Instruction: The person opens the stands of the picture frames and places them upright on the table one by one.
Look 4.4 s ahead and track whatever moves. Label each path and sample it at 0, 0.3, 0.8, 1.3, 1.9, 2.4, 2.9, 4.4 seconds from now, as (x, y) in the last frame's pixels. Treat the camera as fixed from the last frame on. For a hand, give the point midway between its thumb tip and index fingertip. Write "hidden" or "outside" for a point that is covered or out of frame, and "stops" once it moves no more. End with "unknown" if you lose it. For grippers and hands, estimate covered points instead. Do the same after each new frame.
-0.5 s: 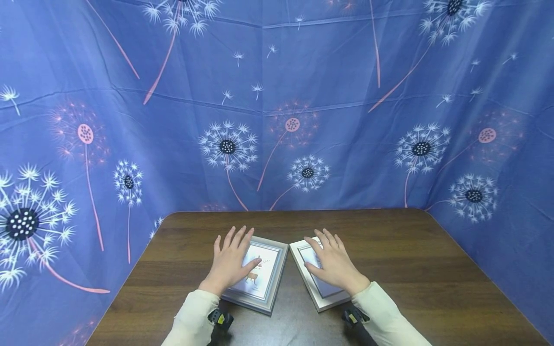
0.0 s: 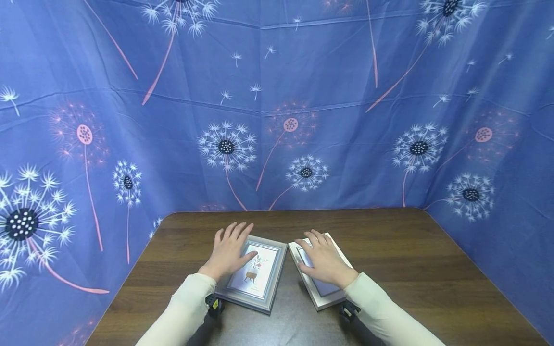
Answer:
right hand: (303, 254) (299, 256) (293, 260) (290, 266) (286, 273) (284, 276) (284, 276) (302, 259)

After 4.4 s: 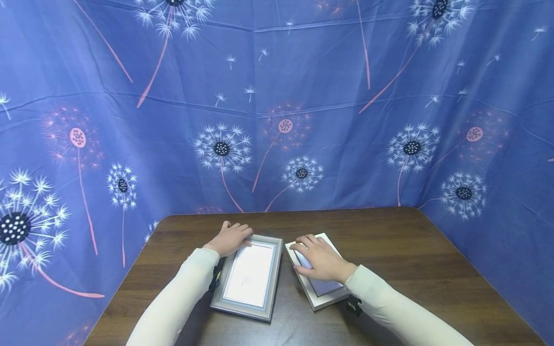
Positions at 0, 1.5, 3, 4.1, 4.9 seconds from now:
silver picture frame: (249, 275) (254, 267) (259, 270) (263, 258) (266, 255)
left hand: (256, 244) (255, 232) (257, 240) (264, 238) (257, 237)
right hand: (298, 259) (317, 245) (337, 239) (340, 235) (340, 230)

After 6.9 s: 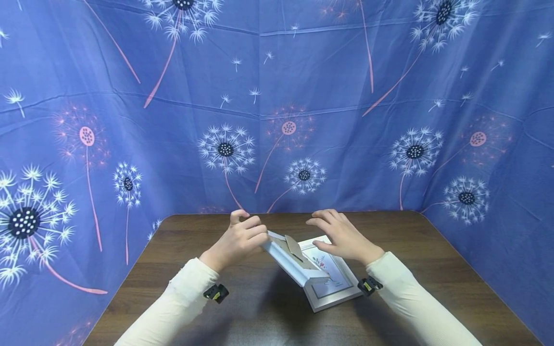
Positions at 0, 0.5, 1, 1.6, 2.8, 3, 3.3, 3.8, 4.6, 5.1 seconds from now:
right hand: (317, 234) (312, 239) (307, 244) (305, 244) (312, 242) (313, 242) (313, 241) (312, 240) (325, 235) (334, 232)

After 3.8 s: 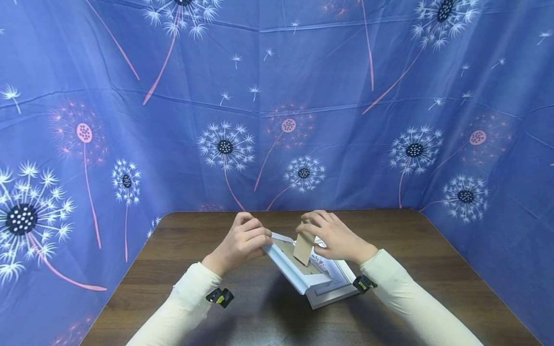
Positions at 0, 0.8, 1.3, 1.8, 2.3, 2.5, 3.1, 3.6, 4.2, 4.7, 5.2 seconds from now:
silver picture frame: (295, 260) (291, 261) (286, 260) (282, 255) (280, 251) (279, 251) (274, 250) (272, 252) (269, 253) stops
left hand: (276, 249) (274, 246) (270, 242) (266, 236) (268, 238) (269, 238) (268, 235) (267, 231) (265, 227) (264, 224) (264, 222)
right hand: (312, 238) (324, 233) (334, 231) (341, 230) (345, 231) (345, 231) (346, 232) (345, 234) (342, 238) (337, 240) (333, 245)

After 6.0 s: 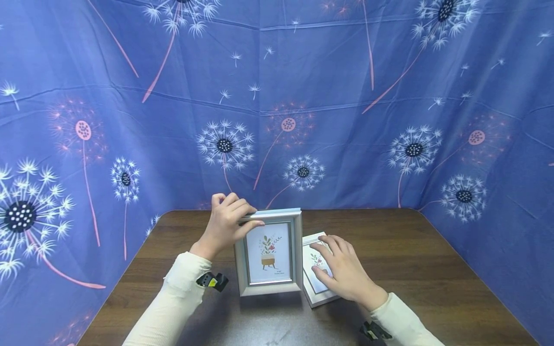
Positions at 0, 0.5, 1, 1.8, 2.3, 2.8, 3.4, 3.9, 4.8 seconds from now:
silver picture frame: (268, 253) (269, 253) (270, 253) (267, 252) (263, 246) (256, 241) (247, 239) (238, 239) (226, 246)
left hand: (264, 220) (265, 220) (265, 220) (263, 218) (260, 212) (251, 208) (243, 207) (234, 208) (222, 214)
right hand: (318, 259) (309, 270) (306, 272) (303, 270) (299, 264) (289, 260) (279, 257) (270, 258) (258, 265)

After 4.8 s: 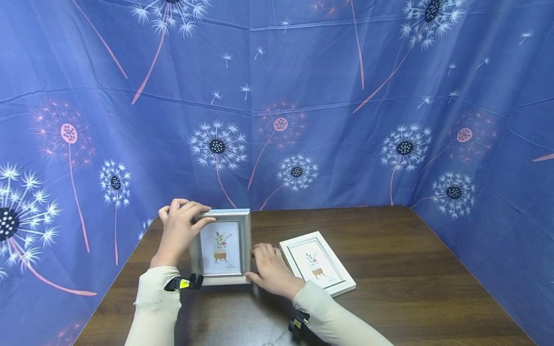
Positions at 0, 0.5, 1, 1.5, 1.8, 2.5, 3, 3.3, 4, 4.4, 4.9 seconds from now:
left hand: (215, 216) (212, 221) (211, 226) (209, 226) (210, 226) (211, 226) (213, 224) (215, 222) (223, 224) (230, 225) (238, 227)
right hand: (252, 266) (250, 270) (249, 273) (249, 273) (249, 273) (249, 273) (249, 274) (251, 272) (257, 267) (265, 263) (276, 263)

